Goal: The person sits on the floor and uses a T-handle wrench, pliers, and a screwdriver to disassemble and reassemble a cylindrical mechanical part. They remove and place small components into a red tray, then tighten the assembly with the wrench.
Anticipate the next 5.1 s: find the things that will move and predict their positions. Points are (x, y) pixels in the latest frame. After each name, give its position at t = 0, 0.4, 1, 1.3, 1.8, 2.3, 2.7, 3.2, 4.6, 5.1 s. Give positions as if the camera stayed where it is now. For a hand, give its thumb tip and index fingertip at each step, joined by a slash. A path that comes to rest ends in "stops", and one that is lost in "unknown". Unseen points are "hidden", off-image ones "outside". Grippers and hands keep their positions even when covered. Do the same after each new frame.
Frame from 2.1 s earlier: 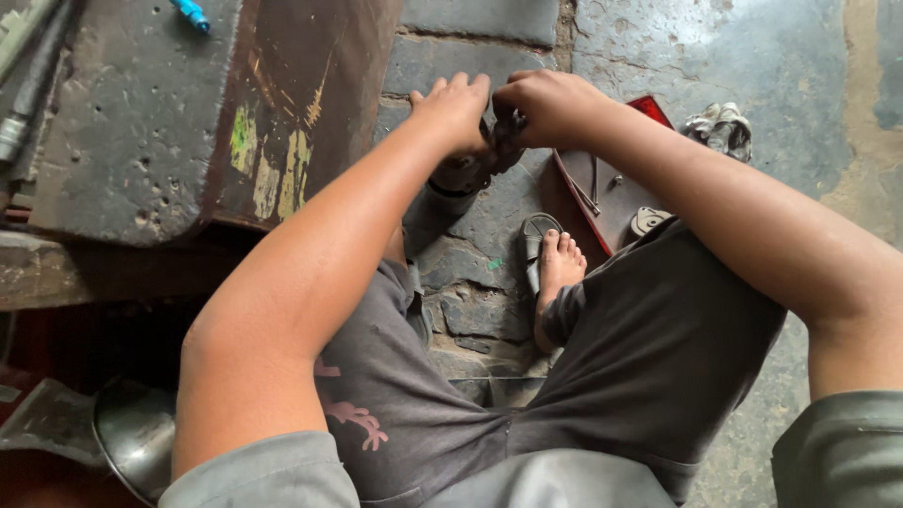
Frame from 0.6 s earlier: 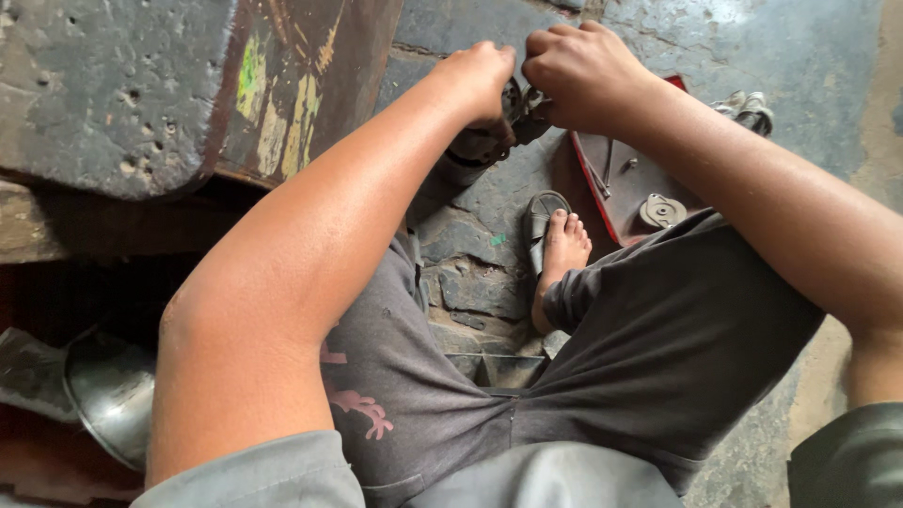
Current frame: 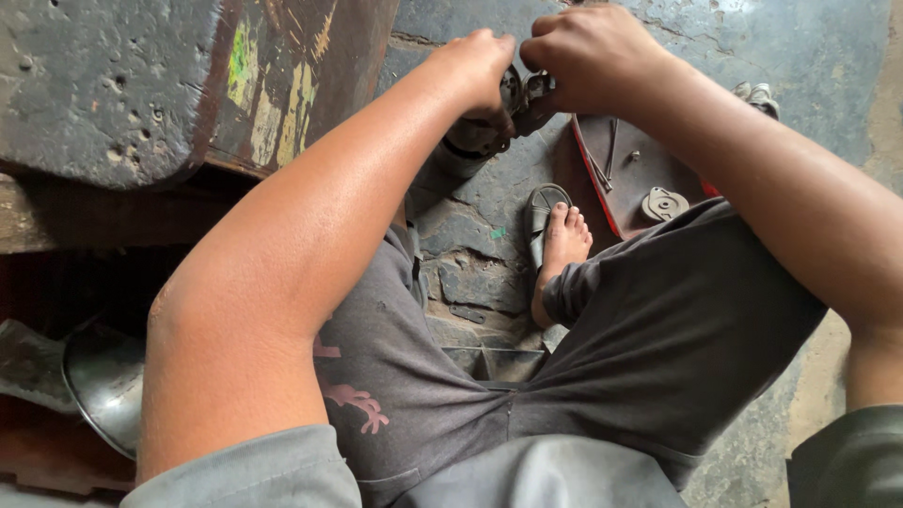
right hand: (541, 109)/(541, 67) (543, 93)/(537, 77) (544, 98)/(543, 73) (545, 99)/(547, 67) (544, 90)/(537, 71) (545, 87)/(545, 76) (550, 93)/(549, 81) (545, 91)/(539, 79) (523, 95)/(524, 80) (524, 98)/(521, 81)

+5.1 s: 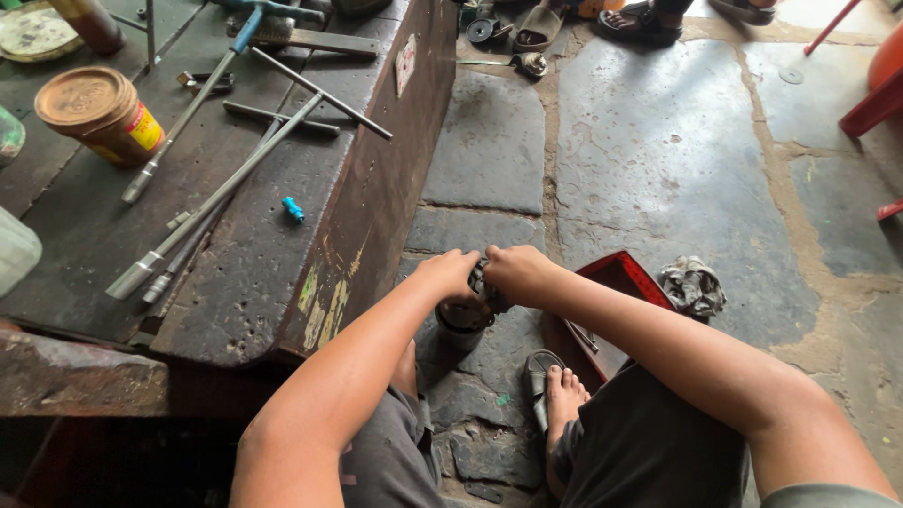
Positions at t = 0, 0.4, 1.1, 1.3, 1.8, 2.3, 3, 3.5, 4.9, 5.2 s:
left hand: (484, 315)/(473, 262) (485, 315)/(473, 262) (484, 315)/(472, 261) (485, 314)/(473, 260) (483, 314)/(472, 262) (482, 312)/(471, 262) (483, 312)/(472, 260) (490, 312)/(483, 262) (494, 279)/(499, 275) (496, 276)/(500, 271)
right hand: (505, 290)/(500, 278) (505, 286)/(501, 276) (510, 289)/(498, 270) (510, 286)/(498, 268) (505, 282)/(501, 271) (505, 282)/(502, 274) (501, 288)/(499, 281) (511, 238)/(514, 237) (520, 300)/(522, 280) (513, 303)/(522, 281)

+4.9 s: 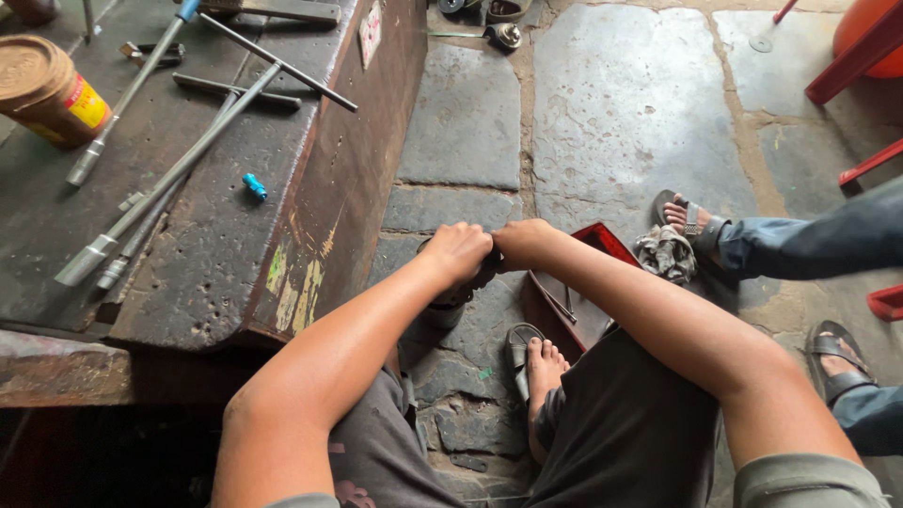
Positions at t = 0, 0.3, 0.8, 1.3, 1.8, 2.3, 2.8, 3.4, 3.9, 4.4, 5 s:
cylindrical starter motor: (451, 294) (454, 292) (457, 289) (464, 286) (454, 283) (456, 289) (454, 291) (452, 291) (457, 282) (457, 276) (470, 278)
left hand: (471, 254)/(476, 250) (474, 251)/(477, 247) (474, 260)/(477, 248) (512, 227)/(505, 212) (476, 276)/(485, 235) (457, 296)/(464, 241) (462, 291)/(467, 241) (465, 292)/(470, 249) (458, 292)/(454, 243) (479, 292)/(443, 241) (478, 291)/(465, 245)
right hand: (498, 274)/(499, 254) (491, 278)/(499, 255) (481, 269)/(495, 258) (477, 267)/(481, 258) (487, 279)/(494, 255) (478, 283)/(487, 248) (482, 281)/(488, 248) (482, 276)/(498, 248) (481, 262)/(477, 229) (564, 240)/(572, 219) (382, 196)/(374, 168)

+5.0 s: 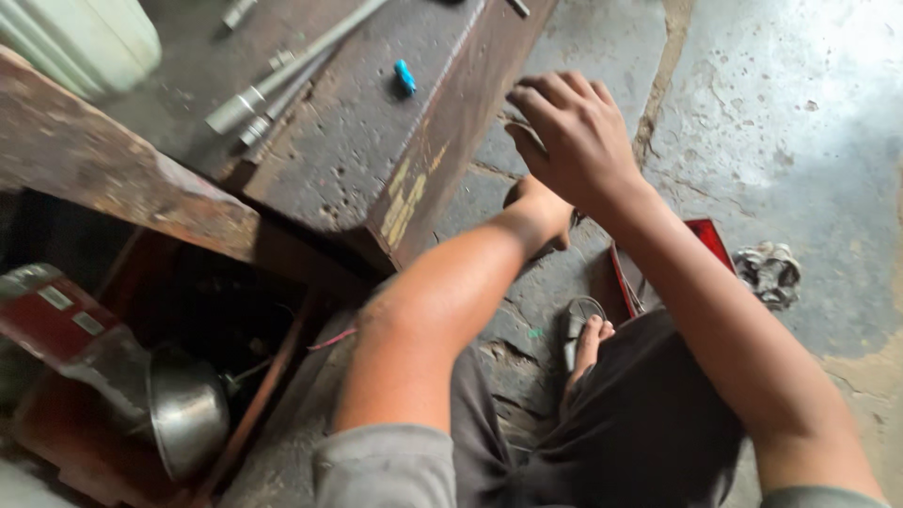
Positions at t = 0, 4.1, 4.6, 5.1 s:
cylindrical starter motor: (556, 237) (589, 196) (596, 190) (568, 224)
dark T-handle socket wrench: (293, 93) (357, 75) (349, 92) (488, 195)
left hand: (561, 252)/(561, 202) (566, 218)/(567, 167) (556, 240)/(568, 186) (543, 242)/(576, 186)
right hand: (518, 126)/(521, 92) outside/(340, 14) outside/(340, 13) unknown

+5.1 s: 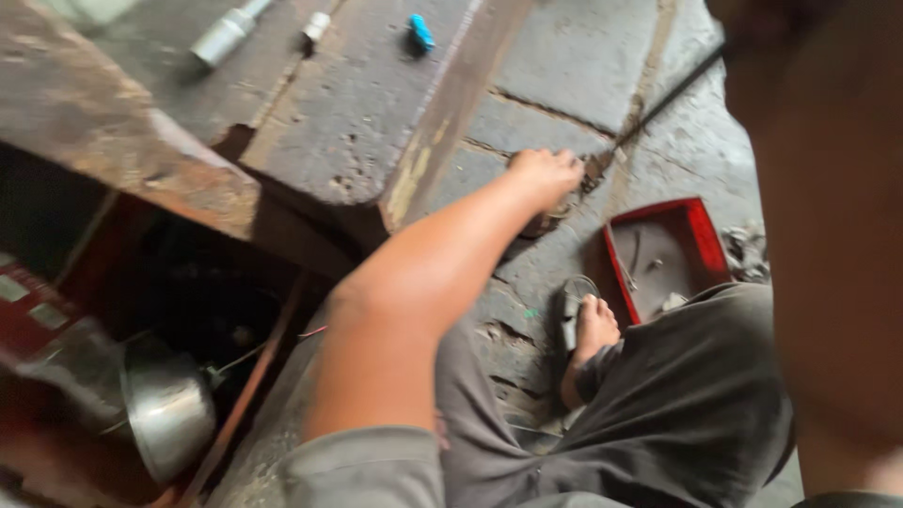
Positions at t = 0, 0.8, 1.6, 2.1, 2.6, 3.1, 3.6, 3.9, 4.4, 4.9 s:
cylindrical starter motor: (564, 202) (544, 213) (565, 193) (552, 206) (557, 209) (556, 211) (553, 218) (573, 210) (596, 219) (596, 219)
dark T-handle socket wrench: (495, 171) (630, 279) (574, 274) (575, 263) (580, 276) (567, 284) (581, 288) (609, 238) (701, 93) (633, 65)
left hand: (539, 220)/(573, 163) (555, 221)/(528, 159) (539, 217)/(521, 154) (511, 225)/(504, 168) (516, 226)/(510, 169) (512, 234)/(513, 172) (511, 230)/(514, 168) (542, 228)/(554, 143) (624, 179)/(594, 202) (575, 92)/(550, 161)

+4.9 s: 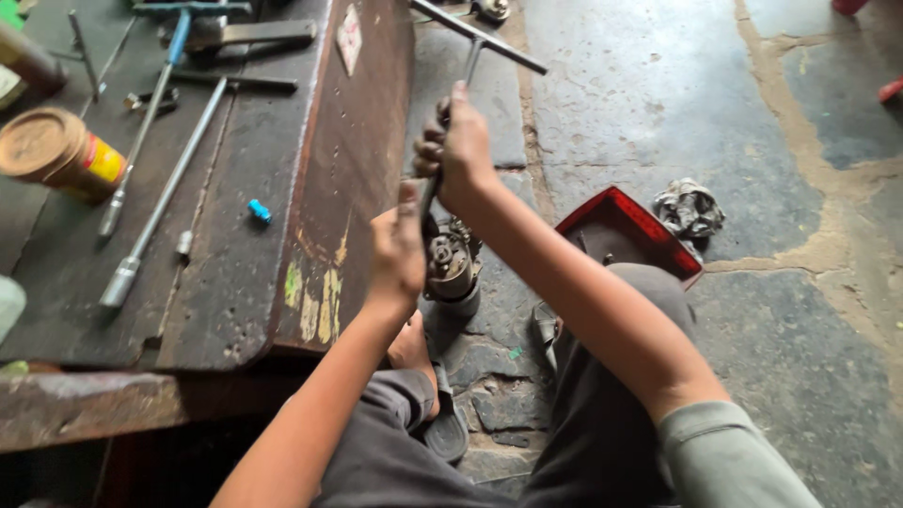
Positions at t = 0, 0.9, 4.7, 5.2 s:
dark T-handle socket wrench: (446, 141) (344, 147) hidden (180, 173)
left hand: (401, 187)/(422, 237) (351, 155)/(370, 183) unknown
right hand: (463, 86)/(447, 116) (347, 164)/(368, 171) (498, 291)/(493, 261) (529, 321)/(515, 297)

